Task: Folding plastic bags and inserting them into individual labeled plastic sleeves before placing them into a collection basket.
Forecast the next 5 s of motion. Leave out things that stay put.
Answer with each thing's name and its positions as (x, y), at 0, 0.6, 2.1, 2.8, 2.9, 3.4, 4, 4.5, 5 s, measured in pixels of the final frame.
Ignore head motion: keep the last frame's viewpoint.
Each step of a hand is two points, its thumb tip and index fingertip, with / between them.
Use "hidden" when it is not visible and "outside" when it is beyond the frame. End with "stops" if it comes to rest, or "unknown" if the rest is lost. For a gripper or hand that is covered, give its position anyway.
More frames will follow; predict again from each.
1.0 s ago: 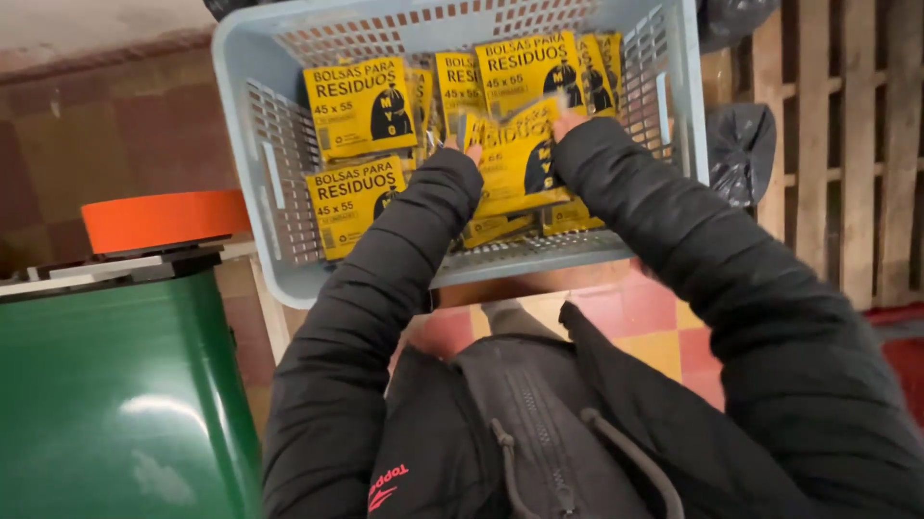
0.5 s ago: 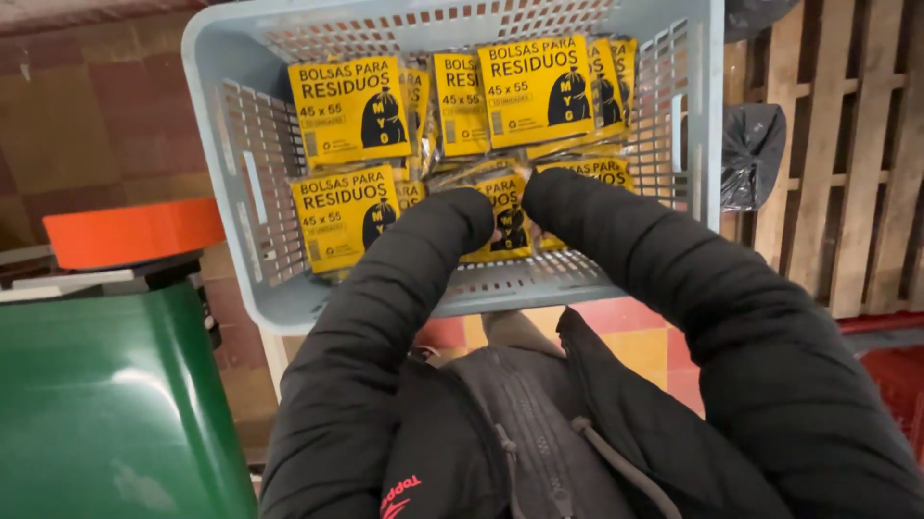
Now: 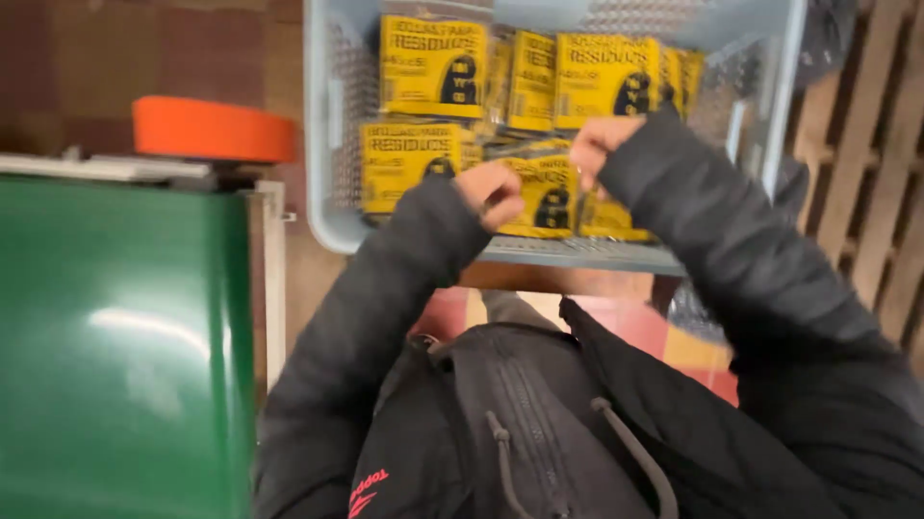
black plastic bag: hidden hidden (31, 420) (45, 393) (44, 420) (76, 408) (116, 380) (169, 323) (139, 333)
left hand: (520, 206)/(514, 195) (262, 493)/(231, 500) outside (33, 406)/(50, 387) (34, 439)/(63, 402) (116, 408)/(58, 416) (187, 432)/(191, 426) (120, 372)/(136, 376) outside
right hand: (574, 152)/(574, 163) (269, 453)/(233, 447) outside outside outside (75, 439)/(30, 419) (188, 433)/(141, 427) (198, 298)/(215, 291) (183, 484)/(141, 489)

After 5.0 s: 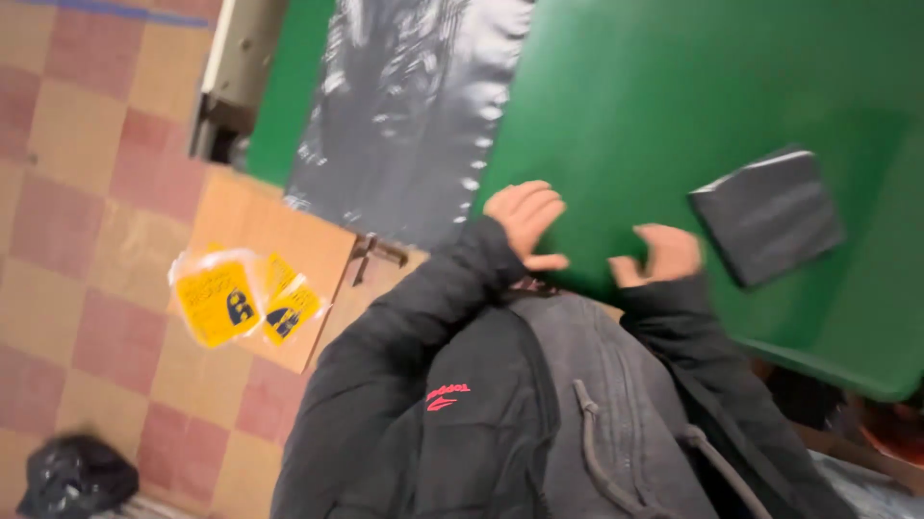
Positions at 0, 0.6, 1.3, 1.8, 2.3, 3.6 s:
black plastic bag: (411, 94) (445, 100) (488, 79) (476, 91) (454, 107) (445, 185)
left hand: (565, 262)/(559, 203) (309, 218)/(322, 204) outside outside (361, 124)/(360, 77) (356, 167)/(351, 159)
right hand: (619, 259)/(642, 229) (453, 257)/(456, 253) outside (509, 26)/(504, 13) (483, 144)/(477, 122) (416, 164)/(411, 147)

